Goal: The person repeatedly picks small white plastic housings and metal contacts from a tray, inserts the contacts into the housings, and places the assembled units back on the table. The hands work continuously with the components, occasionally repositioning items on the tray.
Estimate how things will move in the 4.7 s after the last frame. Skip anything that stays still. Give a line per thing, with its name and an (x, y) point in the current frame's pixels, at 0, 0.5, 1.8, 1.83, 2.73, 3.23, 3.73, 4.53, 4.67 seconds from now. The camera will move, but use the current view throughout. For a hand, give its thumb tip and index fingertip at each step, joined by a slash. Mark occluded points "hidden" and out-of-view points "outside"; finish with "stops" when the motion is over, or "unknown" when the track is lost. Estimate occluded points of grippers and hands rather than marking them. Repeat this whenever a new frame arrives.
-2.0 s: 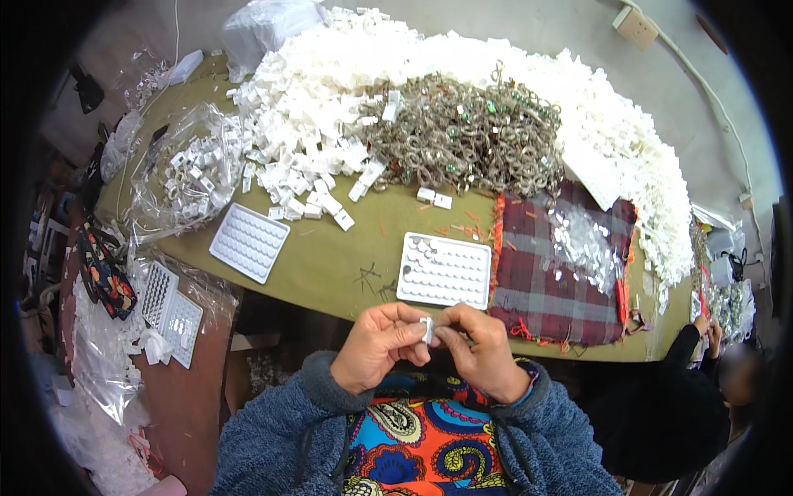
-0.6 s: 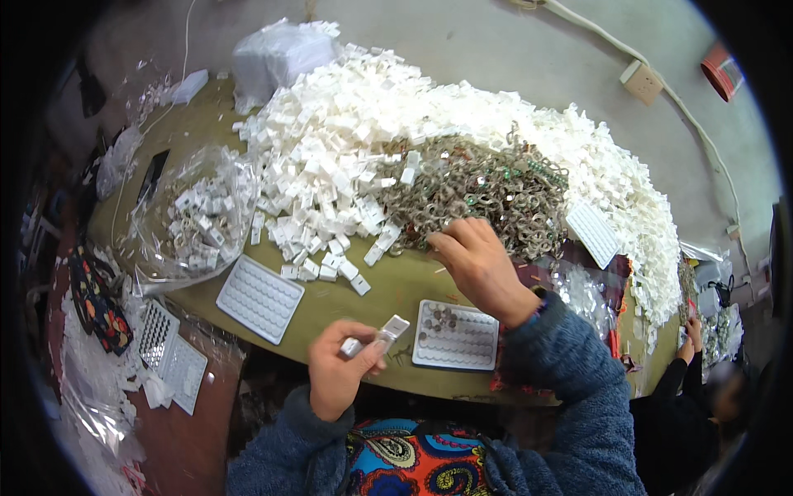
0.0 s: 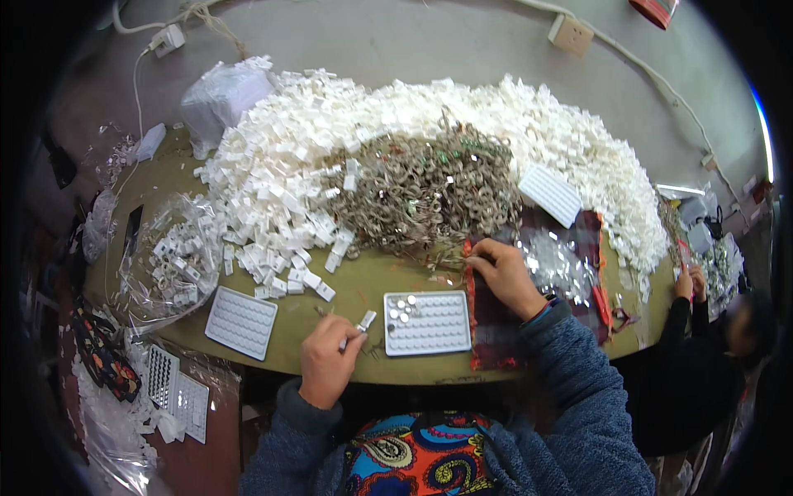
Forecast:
white plastic housing with wire: (343, 343) hidden hidden hidden hidden (395, 372) (398, 380) (391, 382) (391, 385)
white hinged plastic housing: (365, 322) (361, 328) (388, 307) (394, 309) (417, 362) (413, 362) (413, 366) stops
coiled wire with contact board: (456, 260) (490, 270) (501, 156) (507, 158) (462, 312) (430, 392) (431, 386) (419, 374) (420, 376)
left hand: (359, 338)/(354, 331) (354, 342)/(353, 328) (378, 318)/(394, 314) (385, 318)/(399, 315) (411, 366)/(424, 359) (411, 376)/(412, 358) (416, 381)/(417, 366) (406, 383)/(409, 367) (413, 389)/(412, 372)
right hand: (470, 259)/(474, 257) (509, 275)/(512, 271) (506, 168)/(501, 161) (514, 164)/(510, 157) (485, 303)/(490, 298) (423, 388)/(426, 378) (429, 377)/(428, 378) (419, 391)/(419, 377) (421, 389)/(422, 378)

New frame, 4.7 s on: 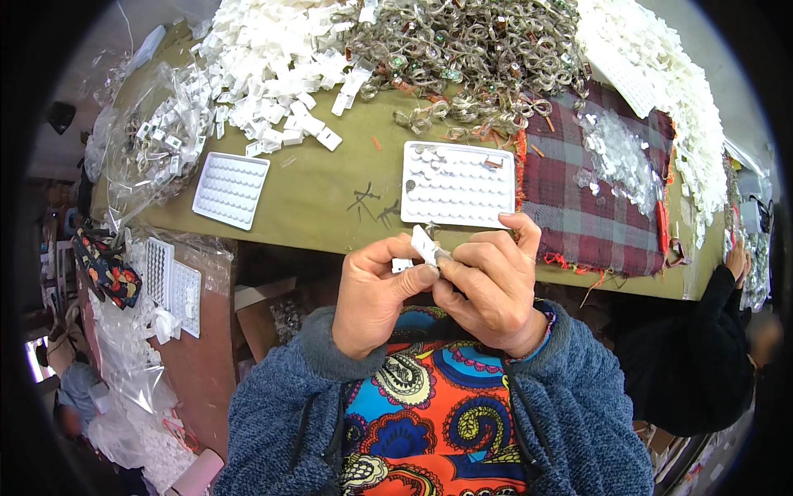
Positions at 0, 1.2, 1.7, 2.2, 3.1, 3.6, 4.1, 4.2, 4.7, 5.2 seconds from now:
white plastic housing with wire: (401, 265) hidden hidden (386, 265) (349, 231) (360, 240) (364, 255) (365, 254) (360, 239) (339, 233)
white hinged plastic housing: (426, 246) (401, 261) (407, 268) (414, 252) (376, 221) (394, 219) (391, 234) (389, 225) (394, 217) (370, 219)
coiled wire with contact board: (442, 258) (437, 273) (449, 292) (431, 265) (400, 219) hidden hidden hidden hidden (401, 229)
silver button cell: hidden hidden hidden hidden (466, 157) (403, 227) (389, 242) hidden hidden hidden
left hand: (430, 274)/(432, 251) (422, 274)/(405, 259) (429, 282)/(415, 257) (411, 263)/(422, 246) (368, 232)/(375, 218) (378, 237)/(387, 221) (379, 250)/(392, 234) (383, 249)/(393, 233) (383, 234)/(394, 219) (368, 227)/(369, 227)
right hand: (442, 277)/(444, 261) (444, 284)/(447, 278) (444, 280)/(451, 274) (444, 263)/(441, 254) (473, 171)/(467, 155) (423, 236)/(411, 221) (413, 253)/(390, 220) (404, 265)/(374, 241) (408, 236)/(397, 220) (437, 193)/(426, 176)

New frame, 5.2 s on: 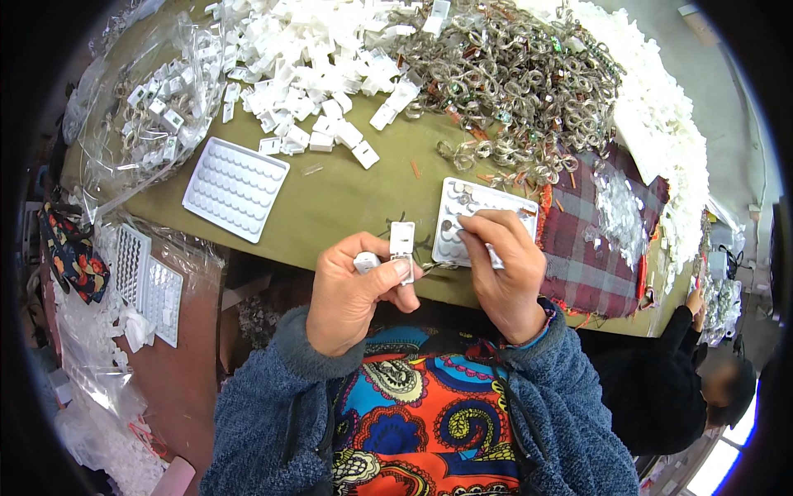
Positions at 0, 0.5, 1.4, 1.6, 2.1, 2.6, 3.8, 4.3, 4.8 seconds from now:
white plastic housing with wire: (365, 262) (377, 265) (404, 297) (413, 304) (440, 309) (485, 309) (422, 312) (430, 302) (416, 311)
white hinged plastic housing: (401, 252) (414, 248) (444, 282) (450, 299) (473, 320) (498, 321) (457, 322) (461, 312) (435, 314)
coiled wire with contact board: (434, 267) (442, 262) (469, 308) (474, 318) (497, 324) (516, 330) hidden hidden hidden
silver button cell: (446, 224) (453, 241) (445, 297) hidden hidden hidden hidden hidden hidden
left hand: (399, 260)/(398, 259) (402, 263)/(411, 249) (434, 293)/(442, 281) (446, 317)/(443, 308) (455, 309)/(462, 311) (496, 308)/(494, 307) (445, 317)/(456, 306) (452, 307)/(465, 293) (451, 320)/(456, 317)
right hand: (469, 233)/(466, 218) (459, 250)/(457, 238) (447, 329)/(448, 296) (492, 289)/(483, 284) (467, 340)/(485, 323) (575, 294)/(580, 292) (475, 337)/(467, 318) (489, 291)/(488, 283) (536, 217)/(542, 211)

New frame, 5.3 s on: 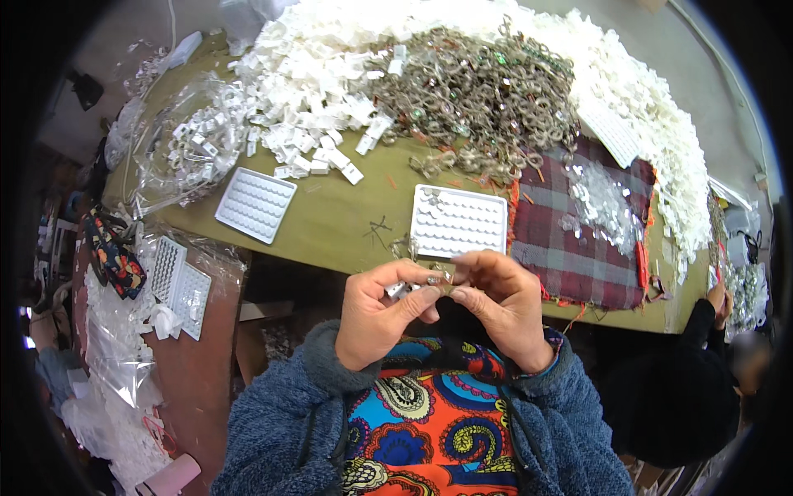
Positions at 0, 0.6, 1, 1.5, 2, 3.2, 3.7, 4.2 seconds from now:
white plastic housing with wire: (394, 291) (241, 192) (161, 134) hidden hidden hidden hidden hidden
coiled wire with contact board: (456, 280) (483, 244) (521, 254) (483, 281) (445, 258) (442, 285) (442, 286) (433, 296)
white hinged plastic housing: hidden hidden hidden hidden (405, 213) (412, 269) (414, 279) (426, 279)
left hand: (434, 295)/(441, 285) (404, 251)/(419, 245) (185, 114)/(183, 104) (337, 165)/(342, 155) (398, 229)/(407, 214) (426, 282)/(422, 265) (431, 288)/(425, 274) (424, 288)/(433, 282)
right hand: (454, 288)/(452, 270) (488, 248)/(491, 241) (527, 260)/(526, 255) (487, 280)/(486, 274) (452, 262)/(449, 257) (446, 295)/(450, 280) (440, 292)/(445, 288) (438, 293)/(444, 288)

